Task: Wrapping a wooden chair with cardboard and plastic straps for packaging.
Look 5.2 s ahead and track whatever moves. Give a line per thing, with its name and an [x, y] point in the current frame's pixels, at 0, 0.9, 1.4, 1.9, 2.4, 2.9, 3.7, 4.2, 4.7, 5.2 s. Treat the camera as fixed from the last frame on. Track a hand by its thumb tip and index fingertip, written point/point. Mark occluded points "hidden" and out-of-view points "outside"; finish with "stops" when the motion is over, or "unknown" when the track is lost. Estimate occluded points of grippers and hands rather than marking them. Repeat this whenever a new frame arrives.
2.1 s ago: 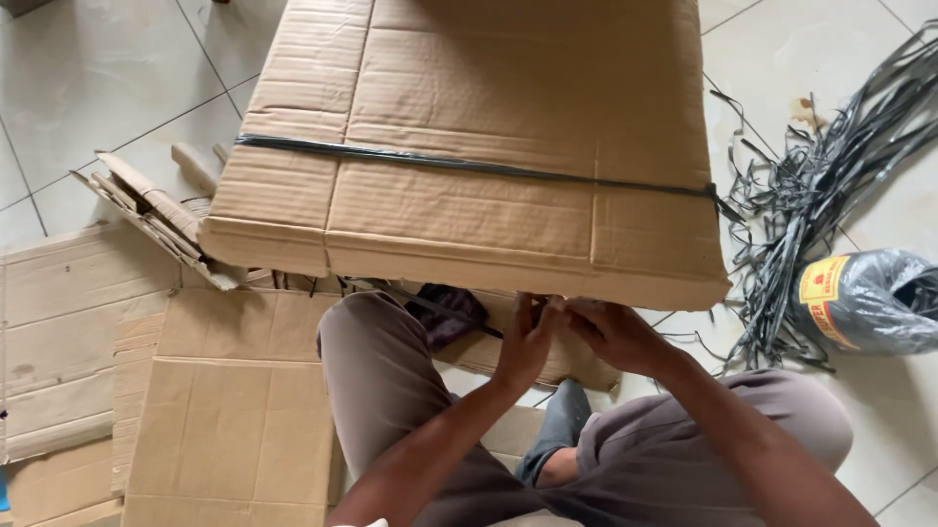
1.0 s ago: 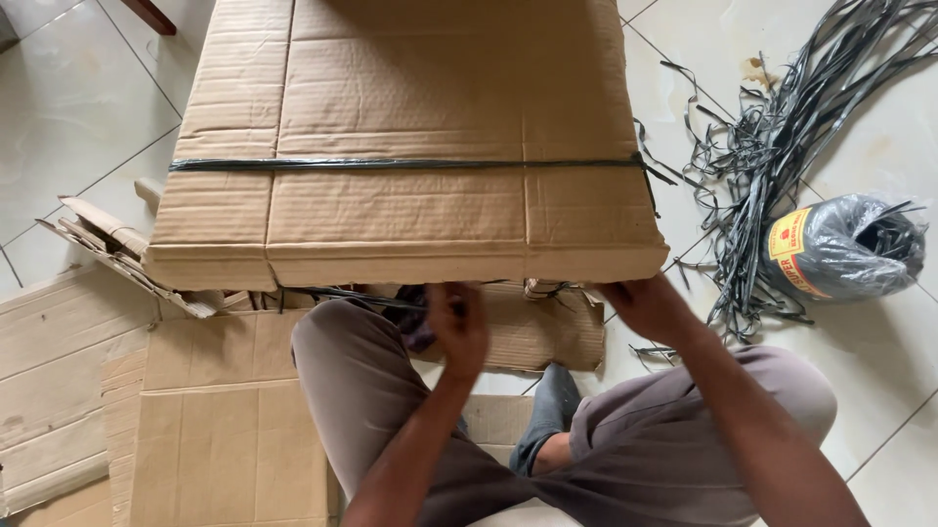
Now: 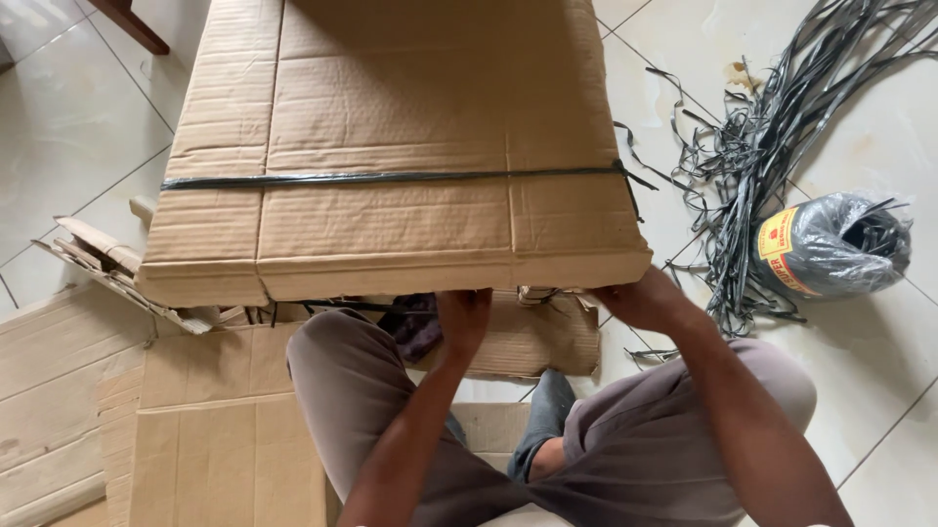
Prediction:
black plastic strap: [384, 307] [551, 215] [647, 161] [595, 107] [173, 114] [385, 88] [409, 77] [400, 110] [449, 104] [375, 114]
left hand: [491, 281]/[487, 273] [469, 270]/[467, 258] [383, 301]/[382, 288] [158, 294]/[163, 301] [283, 39]/[293, 27] [581, 83]/[583, 76] [375, 85]/[375, 73] [173, 100]/[167, 104] [432, 110]/[432, 90] [590, 104]/[583, 103]
right hand: [585, 289]/[586, 276] [607, 206]/[603, 202] [628, 169]/[628, 168] [600, 118]/[609, 113] [587, 122]/[596, 117] [595, 109]/[606, 106] [630, 89]/[629, 99] [644, 86]/[642, 99] [681, 81]/[678, 94] [666, 80]/[680, 80]

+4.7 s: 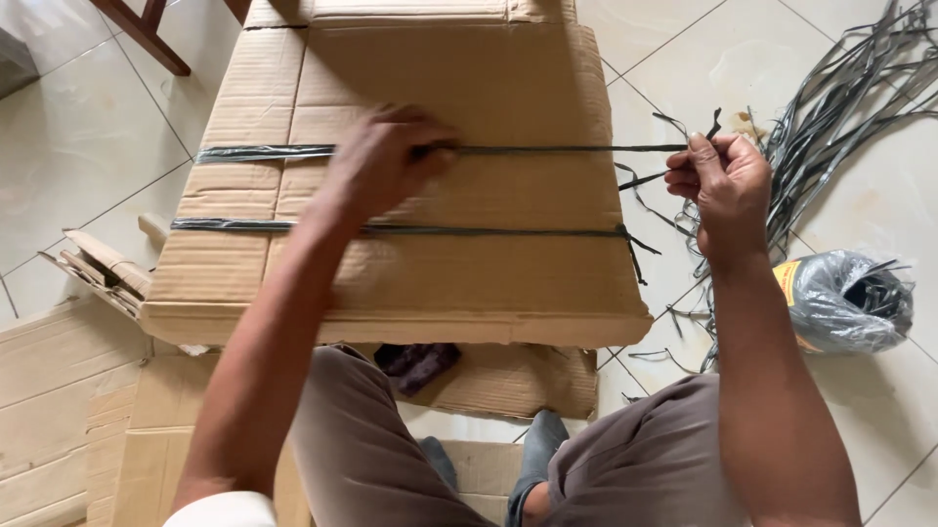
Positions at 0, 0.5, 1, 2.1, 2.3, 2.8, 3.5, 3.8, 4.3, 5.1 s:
black plastic strap: [469, 149] [396, 157] [405, 161] [400, 165] [398, 160] [401, 154] [403, 171] stops
left hand: [453, 156]/[453, 136] [608, 156]/[601, 154] [618, 170]/[618, 158] [600, 178]/[616, 76] [585, 167]/[620, 74] [614, 177]/[638, 158] [613, 149]/[588, 147] [610, 139]/[588, 143] [610, 157]/[601, 141] [607, 171]/[594, 159]
right hand: [698, 137]/[695, 148] [684, 138]/[698, 137] [635, 133]/[645, 135] [608, 177]/[607, 152] [606, 170]/[604, 159] [622, 150]/[613, 158] [613, 138]/[610, 146] [604, 148]/[603, 150] [584, 162]/[584, 150] [617, 175]/[603, 204]

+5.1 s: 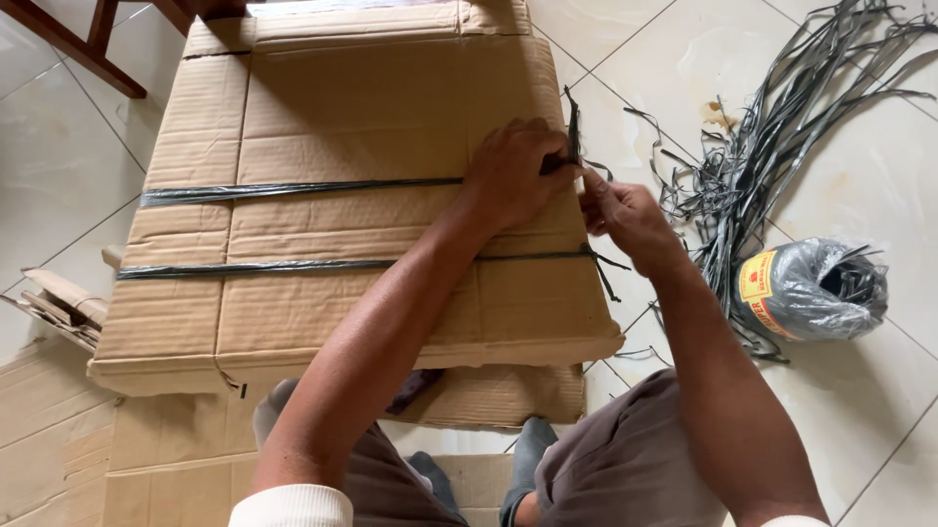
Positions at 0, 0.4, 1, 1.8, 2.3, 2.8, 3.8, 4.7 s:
left hand: [575, 172]/[562, 160] [571, 173]/[561, 162] [570, 171]/[571, 141] [569, 174]/[572, 161] [566, 177]/[567, 166] [567, 165]/[568, 160] [564, 172]/[561, 166] [566, 188]/[575, 175]
right hand: [587, 174]/[577, 203] [591, 174]/[576, 176] [584, 172]/[576, 176] [583, 180]/[587, 178] [586, 167]/[585, 167] [576, 179]/[577, 175] [590, 191]/[584, 196] [584, 251]/[583, 240]

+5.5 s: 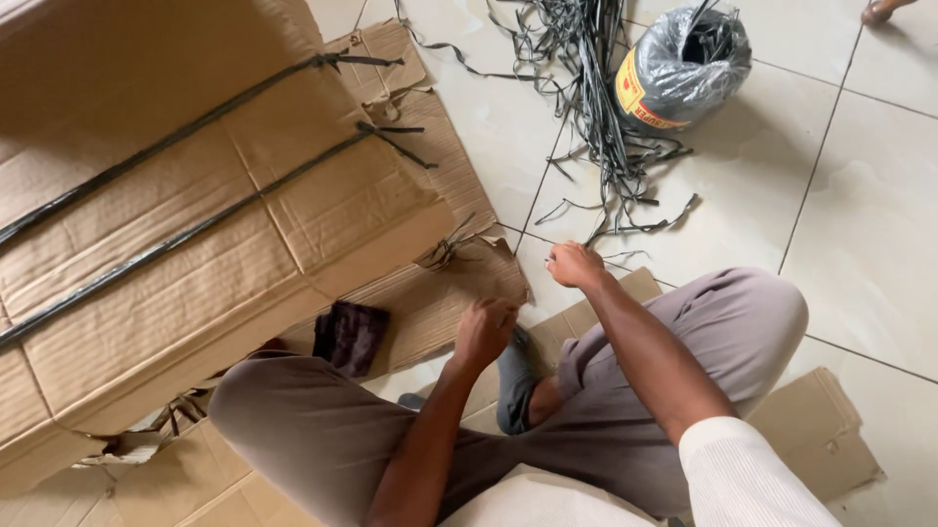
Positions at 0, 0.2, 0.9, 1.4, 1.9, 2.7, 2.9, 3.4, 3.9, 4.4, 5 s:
black plastic strap: hidden hidden [608, 207] [544, 238] [512, 226] [501, 270] [495, 277] [566, 235] [558, 233] [563, 239] [553, 248]
left hand: [516, 313]/[516, 309] [513, 325]/[512, 320] [510, 322]/[507, 320] [516, 307]/[499, 291] [480, 286]/[481, 290] [476, 280]/[480, 286] [460, 278]/[468, 280] [503, 286]/[504, 296] [506, 302]/[504, 306] [520, 315]/[516, 330] [454, 285]/[472, 297]
right hand: [546, 266]/[552, 259] [550, 252]/[558, 244] [591, 233]/[587, 229] [547, 219]/[548, 221] [535, 234]/[536, 233] [498, 247]/[518, 257] [491, 259]/[518, 269] [514, 261]/[522, 272] [503, 256]/[521, 271] [521, 266]/[525, 275] [496, 289]/[515, 298]

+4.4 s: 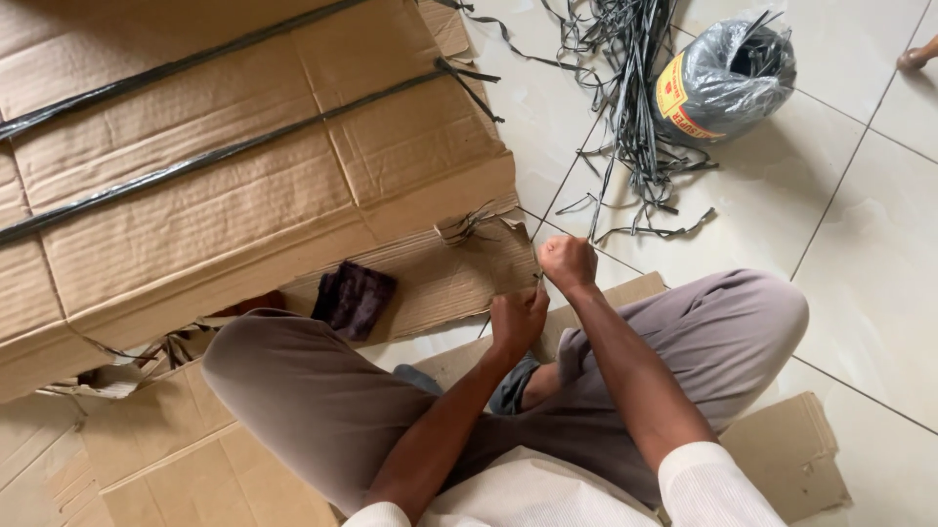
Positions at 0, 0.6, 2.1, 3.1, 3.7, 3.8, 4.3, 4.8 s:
black plastic strap: [595, 220] [583, 228] [553, 207] [431, 282] [422, 274] [434, 271] [479, 229] [465, 229]
left hand: [543, 288]/[536, 304] [482, 249]/[497, 264] [525, 294]/[519, 288] [384, 265]/[394, 252] [141, 374]/[154, 356] [99, 390]/[109, 371] [170, 294]/[183, 280] [139, 305]/[132, 301]
right hand: [546, 243]/[549, 253] [516, 263]/[534, 276] [573, 198]/[569, 213] [463, 292]/[458, 296] [324, 291]/[338, 289] [315, 275]/[321, 269] [315, 247]/[318, 236] [310, 268]/[318, 259]

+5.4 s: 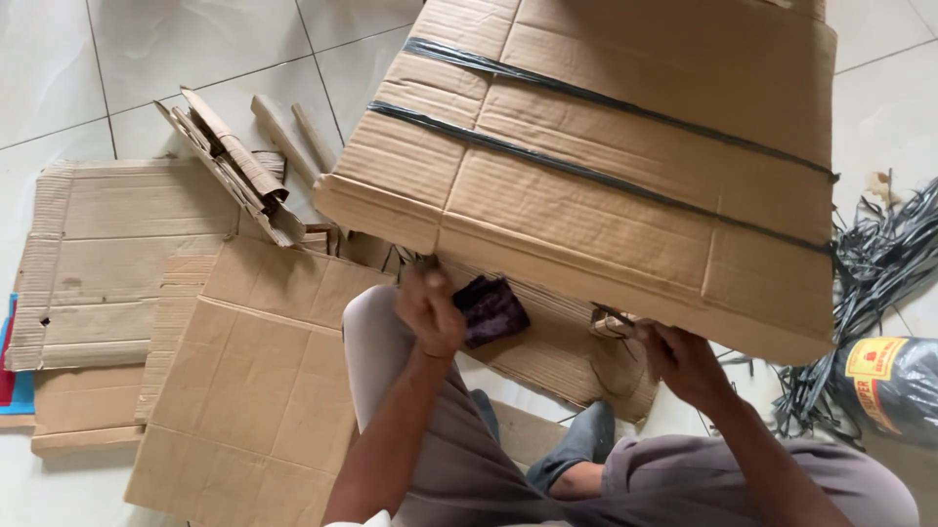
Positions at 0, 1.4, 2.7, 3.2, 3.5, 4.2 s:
black plastic strap: [613, 313] [435, 255] [633, 328] [446, 264] [452, 263] [797, 276]
left hand: [423, 272]/[433, 288] [522, 264]/[519, 257] [617, 314]/[609, 312] [597, 286]/[595, 285] [614, 283]/[609, 277] [489, 283]/[492, 264]
right hand: [643, 335]/[639, 328] [726, 337]/[721, 329] [667, 333]/[668, 322] [711, 315]/[719, 298] [698, 307]/[702, 293] [806, 285]/[792, 279]

